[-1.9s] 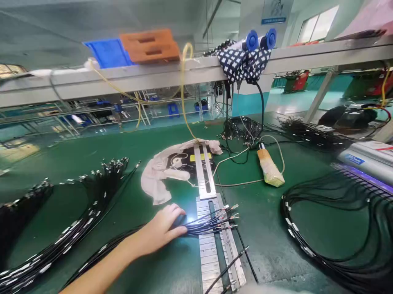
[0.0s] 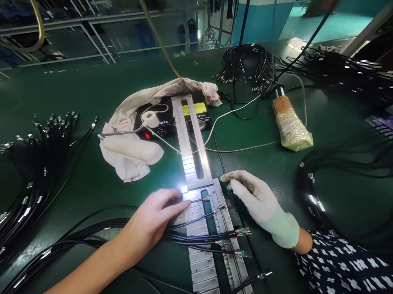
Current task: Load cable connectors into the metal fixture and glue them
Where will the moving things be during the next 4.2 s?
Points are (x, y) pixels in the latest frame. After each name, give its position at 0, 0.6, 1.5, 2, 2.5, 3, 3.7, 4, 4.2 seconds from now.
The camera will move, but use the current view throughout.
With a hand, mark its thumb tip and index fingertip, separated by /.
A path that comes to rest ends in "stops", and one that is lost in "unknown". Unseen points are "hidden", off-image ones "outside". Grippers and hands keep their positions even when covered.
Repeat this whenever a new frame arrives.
black cable with connector: (187, 222) (188, 226) (189, 206) stops
black cable with connector: hidden hidden hidden hidden (184, 250) (173, 245) (189, 225) (190, 215) (190, 215)
left hand: (168, 210)/(190, 205) (181, 234)/(187, 232) (163, 210)/(188, 207) (166, 217)/(190, 211) (171, 253)/(182, 240) (166, 249)/(169, 255) (173, 235)/(191, 225) (162, 229)/(183, 216) (165, 226)/(185, 213)
right hand: (232, 181)/(224, 180) (245, 281)/(233, 293) (236, 193)/(230, 201) (235, 194)/(229, 202) (241, 201)/(236, 209) (243, 208)/(237, 215) (242, 207)/(236, 213) stops

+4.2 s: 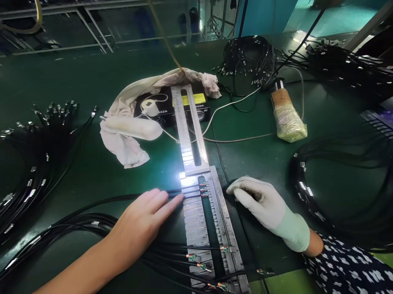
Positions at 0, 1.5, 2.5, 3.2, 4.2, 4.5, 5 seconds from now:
black cable with connector: (187, 198) (187, 198) (192, 197) (192, 184) (187, 187) stops
black cable with connector: hidden hidden hidden hidden (153, 250) (155, 254) (176, 196)
left hand: (163, 206)/(182, 196) (163, 218)/(187, 199) (189, 207)/(201, 198) (188, 180)/(187, 166) (143, 251)/(148, 256) (147, 251)/(149, 260) (165, 202)/(172, 193)
right hand: (234, 190)/(228, 196) (234, 192)/(229, 198) (218, 198)/(215, 177) (216, 186)/(213, 170) (233, 204)/(225, 195) (233, 198)/(226, 187) (234, 184)/(227, 173)

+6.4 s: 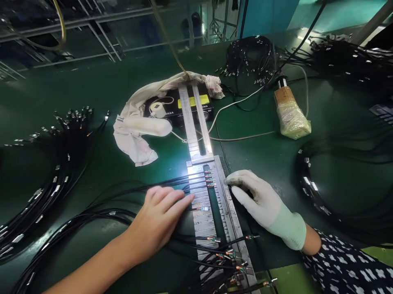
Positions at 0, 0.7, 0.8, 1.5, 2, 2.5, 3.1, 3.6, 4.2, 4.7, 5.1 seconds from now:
black cable with connector: (189, 210) (199, 191) (200, 191) (201, 191) (205, 191) (195, 192) stops
black cable with connector: hidden hidden hidden hidden hidden (190, 233) (192, 201) (195, 196) stops
left hand: (179, 207)/(193, 197) (186, 197)/(199, 190) (187, 197)/(199, 190) (189, 205)/(203, 193) (197, 205)/(214, 196) (182, 233)/(184, 244) (179, 208)/(191, 200) (176, 203)/(192, 195) (179, 203)/(193, 197) (181, 219)/(197, 200) (181, 218)/(198, 200)

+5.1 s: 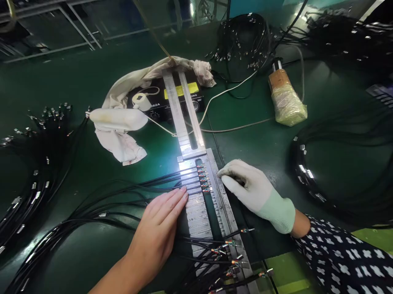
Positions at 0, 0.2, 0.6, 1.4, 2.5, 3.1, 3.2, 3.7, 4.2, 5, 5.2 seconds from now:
black cable with connector: hidden hidden hidden (193, 218) (190, 199) (193, 199) (194, 199) (190, 200) stops
black cable with connector: hidden hidden hidden hidden hidden hidden hidden (185, 265) (191, 205) (192, 205) (196, 205)
left hand: (173, 217)/(190, 198) (181, 215)/(198, 195) (185, 212)/(201, 197) (185, 227)/(194, 218) (164, 213)/(185, 202) (188, 211)/(204, 198) (189, 212)/(204, 198) (177, 263)/(181, 272) (167, 218)/(189, 205) (169, 219)/(189, 206) (186, 217)/(201, 205)
right hand: (226, 177)/(219, 180) (226, 177)/(219, 180) (226, 175)/(219, 177) (255, 206)/(243, 201) (231, 193)/(214, 190) (229, 189)/(216, 194) (229, 189)/(218, 195) (236, 197)/(221, 201) (235, 196)/(220, 199) stops

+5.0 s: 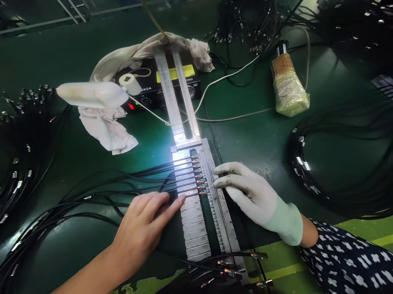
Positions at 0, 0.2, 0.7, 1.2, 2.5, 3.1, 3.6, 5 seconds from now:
bundle of black cables: (49, 219) (49, 219) (49, 219) (49, 219) (49, 219) (49, 219) outside outside
black cable with connector: hidden hidden hidden (173, 208) (188, 202) (186, 196) stops
left hand: (161, 210)/(182, 198) (179, 209)/(194, 197) (184, 257)/(195, 241) (148, 224)/(160, 214) (176, 217)/(197, 203) outside/(173, 260) outside/(121, 289) (18, 281)/(32, 259)
right hand: (229, 187)/(215, 189) (230, 186)/(216, 189) (230, 187)/(216, 193) (229, 187)/(215, 191) (230, 186)/(215, 187) (212, 179)/(206, 164) (219, 182)/(217, 163) (218, 178)/(217, 169)

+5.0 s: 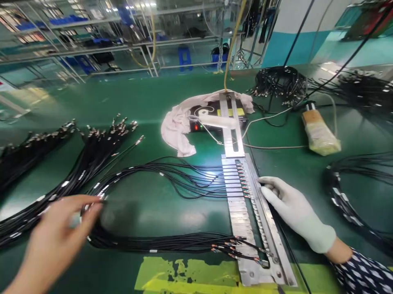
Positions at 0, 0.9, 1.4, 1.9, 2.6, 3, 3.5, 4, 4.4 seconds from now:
bundle of black cables: (88, 214) (97, 187) stops
black cable with connector: hidden (235, 204) (238, 199) (239, 197) (246, 193) (249, 194) (235, 199) (239, 203) (256, 222)
left hand: (125, 217)/(130, 207) (225, 209)/(236, 205) (215, 202)/(239, 198) (218, 207)/(235, 198) (234, 201)/(246, 193) (237, 202)/(247, 195) (231, 201)/(232, 202) (230, 207)/(231, 208) (265, 232)/(261, 227)
right hand: (262, 188)/(258, 182) (271, 189)/(263, 182) (269, 189)/(262, 183) (273, 198)/(258, 193) (270, 195)/(257, 190) (271, 195)/(258, 190) (271, 193)/(259, 191) (271, 198)/(267, 201) (279, 216)/(285, 233)

